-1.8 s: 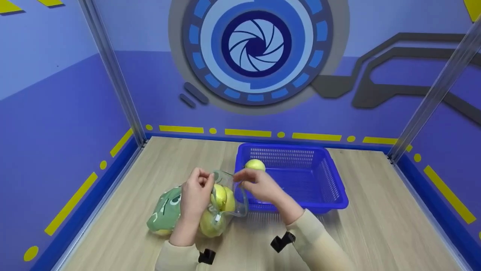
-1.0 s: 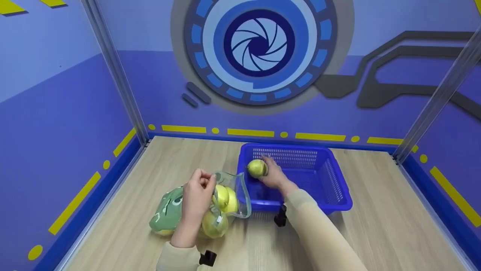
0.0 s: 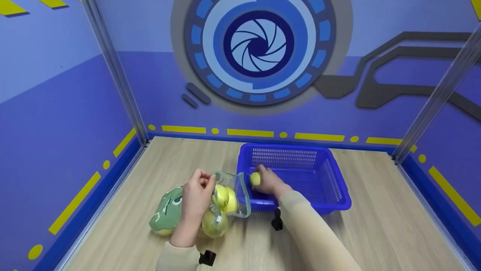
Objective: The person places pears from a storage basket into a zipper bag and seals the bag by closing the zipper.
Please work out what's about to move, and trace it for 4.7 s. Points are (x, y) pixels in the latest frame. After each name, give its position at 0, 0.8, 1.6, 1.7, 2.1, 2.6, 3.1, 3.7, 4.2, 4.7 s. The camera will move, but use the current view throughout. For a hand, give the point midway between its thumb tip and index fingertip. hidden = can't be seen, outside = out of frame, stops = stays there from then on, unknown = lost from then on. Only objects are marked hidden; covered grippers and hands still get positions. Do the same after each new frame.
yellow pear: (256, 178) (258, 172) (224, 191) (223, 192) (220, 198) (216, 200) (198, 195) hidden hidden hidden
clear zipper bag with green cartoon print: (201, 207) (200, 207) (195, 209) (195, 209) (196, 207) (200, 207) (197, 203) (192, 185) (198, 195) (201, 196)
left hand: (216, 180) (214, 181) (220, 176) (219, 175) (217, 175) (214, 174) (192, 164) (158, 142) (185, 150) (192, 156)
right hand: (258, 182) (256, 170) (221, 194) (220, 194) (220, 198) (246, 219) (233, 203) (202, 146) (202, 157) (205, 157)

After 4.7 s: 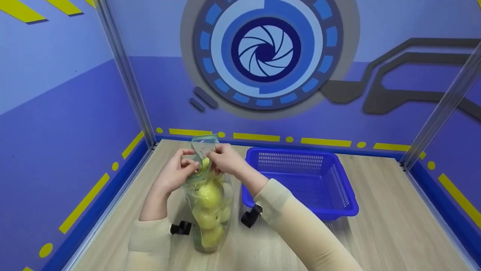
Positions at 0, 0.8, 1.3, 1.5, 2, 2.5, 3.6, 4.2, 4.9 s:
clear zipper bag with green cartoon print: (207, 198) (206, 196) (196, 195) (196, 196) (197, 201) stops
left hand: (199, 159) (183, 173) (164, 168) (162, 168) (153, 169) stops
right hand: (212, 160) (222, 158) (234, 151) (229, 160) (250, 173) (241, 167) (161, 165) (186, 166) (214, 168)

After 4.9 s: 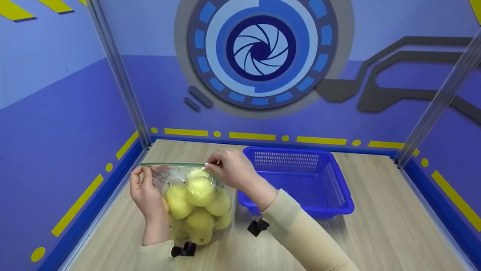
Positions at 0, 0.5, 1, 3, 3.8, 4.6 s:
clear zipper bag with green cartoon print: (196, 202) (196, 202) (197, 202) (190, 205) (194, 212) (196, 199)
left hand: (151, 169) (150, 170) (150, 169) (149, 181) (167, 195) (185, 179)
right hand: (209, 168) (231, 169) (245, 168) (208, 190) (219, 192) (209, 193)

